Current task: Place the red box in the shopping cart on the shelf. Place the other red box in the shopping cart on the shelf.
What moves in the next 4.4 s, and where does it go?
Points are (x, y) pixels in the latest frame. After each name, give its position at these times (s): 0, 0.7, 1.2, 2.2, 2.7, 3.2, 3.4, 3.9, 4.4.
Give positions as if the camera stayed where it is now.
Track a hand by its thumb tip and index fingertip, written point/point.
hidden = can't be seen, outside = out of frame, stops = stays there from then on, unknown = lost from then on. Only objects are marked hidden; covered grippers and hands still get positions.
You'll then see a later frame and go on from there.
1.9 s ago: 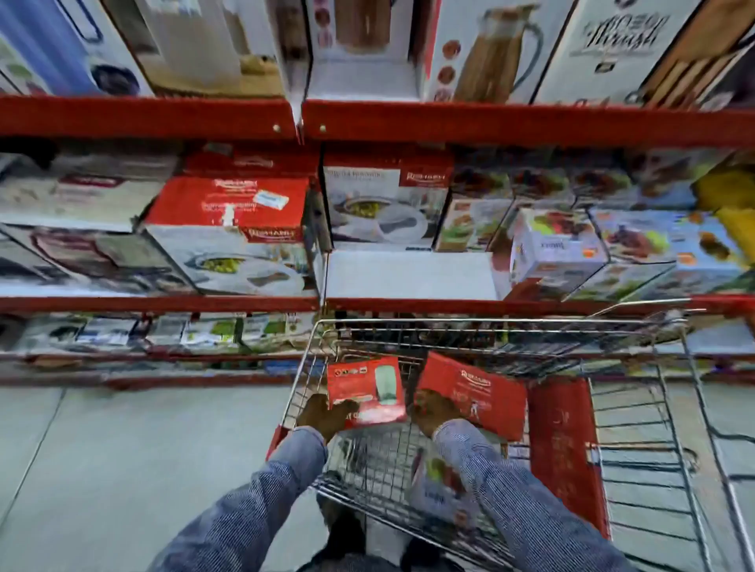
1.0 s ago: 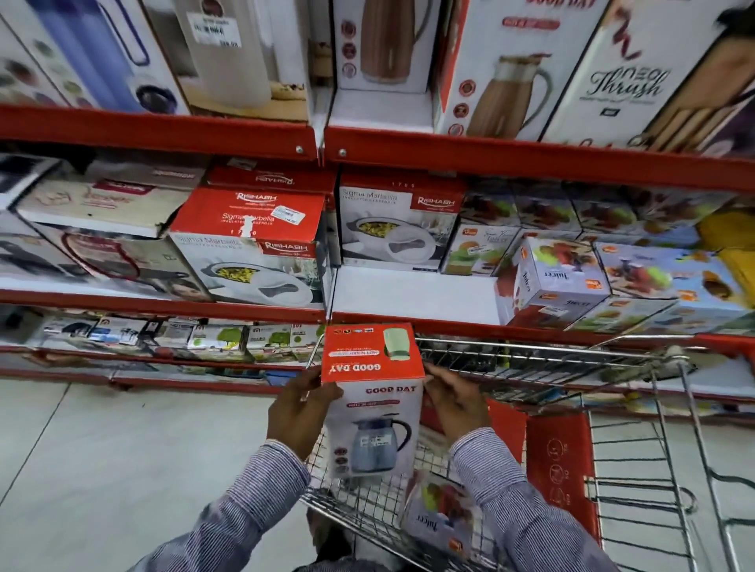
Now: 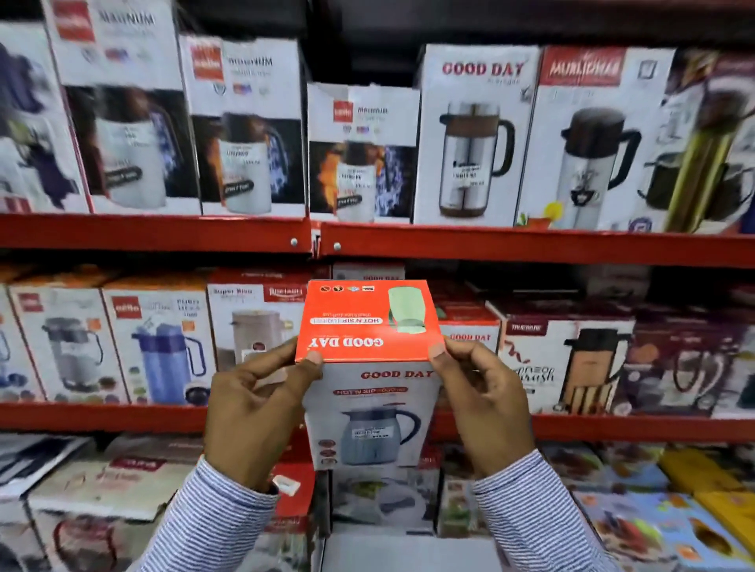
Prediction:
red and white Good Day box with blue flask picture: (369, 372) (365, 331) (367, 337) stops
red Rishabh casserole box: outside outside outside outside outside outside outside outside (397, 514)
left hand: (314, 362)/(314, 349) (319, 332)/(318, 315) (333, 313)/(324, 296) outside/(384, 562) outside outside outside outside/(388, 553) (345, 511)/(347, 506)
right hand: (436, 352)/(433, 350) (416, 325)/(416, 320) (409, 313)/(412, 296) outside outside outside outside outside/(535, 541) (459, 505)/(461, 506)

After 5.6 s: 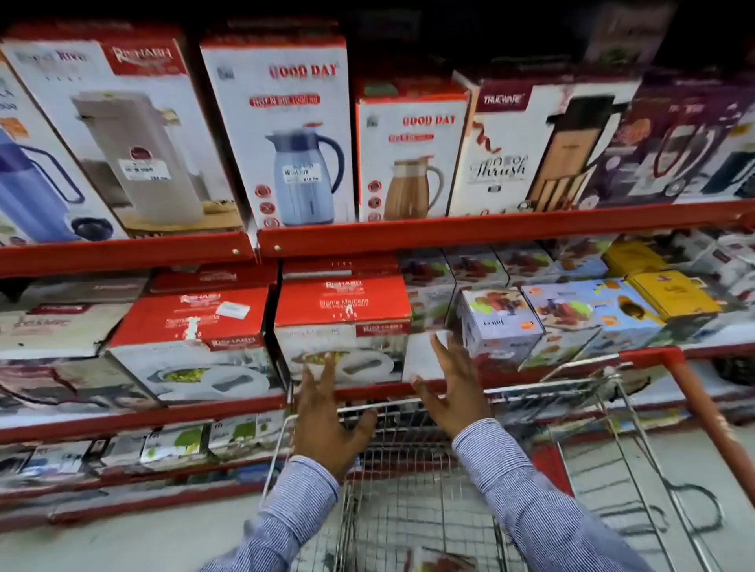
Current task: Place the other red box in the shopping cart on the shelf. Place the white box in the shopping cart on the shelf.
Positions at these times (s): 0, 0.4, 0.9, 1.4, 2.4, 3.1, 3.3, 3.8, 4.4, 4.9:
small white juicer box: (439, 561) (439, 561) outside (452, 524) (480, 362) (469, 330) (468, 324) (461, 321) (462, 329) (461, 334)
left hand: (376, 407)/(329, 356) (414, 517)/(386, 460) outside (425, 523)/(421, 525) (446, 371)/(427, 343) (453, 365)/(431, 329) (450, 356)/(427, 326) (449, 364)/(422, 339) (444, 348)/(434, 299) (428, 355)/(433, 306)
right hand: (414, 377)/(433, 335) (467, 498)/(486, 458) outside (472, 514)/(465, 509) (498, 361)/(493, 340) (493, 347)/(475, 324) (492, 339)/(472, 317) (472, 339)/(474, 327) (451, 354)/(439, 292) (470, 354)/(451, 300)

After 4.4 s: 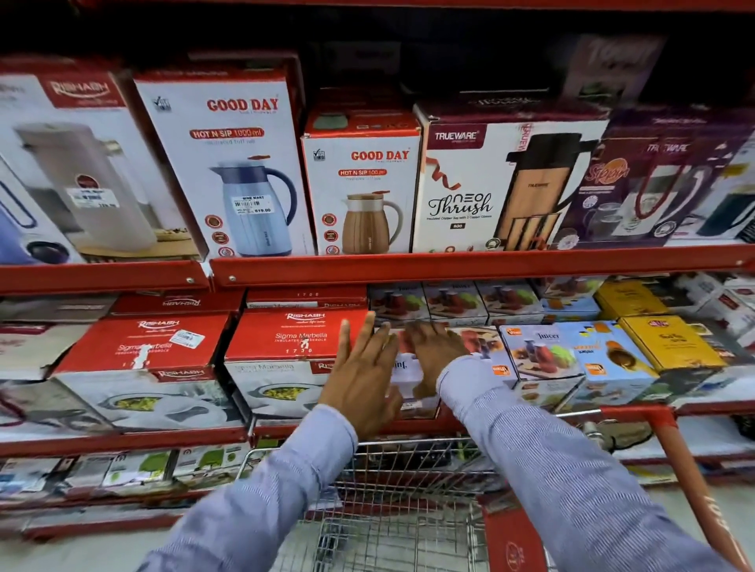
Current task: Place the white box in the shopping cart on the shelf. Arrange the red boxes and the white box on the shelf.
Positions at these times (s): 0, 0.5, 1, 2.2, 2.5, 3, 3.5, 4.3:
red Rishabh casserole box: (293, 360) (293, 360) (293, 360) (302, 368) (299, 370) (283, 372) stops
small white juicer box: (409, 375) (413, 378) (410, 376) (372, 363) stops
left hand: (398, 391)/(394, 336) (387, 395)/(401, 341) (394, 391)/(405, 338) (247, 388)/(226, 374) (245, 396)/(226, 376) (186, 312)/(186, 299) (209, 249)/(185, 221) (207, 253)/(191, 226)
right hand: (413, 395)/(407, 326) (433, 397)/(421, 335) (431, 394)/(419, 332) (369, 360)/(371, 355) (369, 365)/(366, 363) (303, 283)/(313, 257) (276, 238)/(304, 213) (285, 235)/(300, 225)

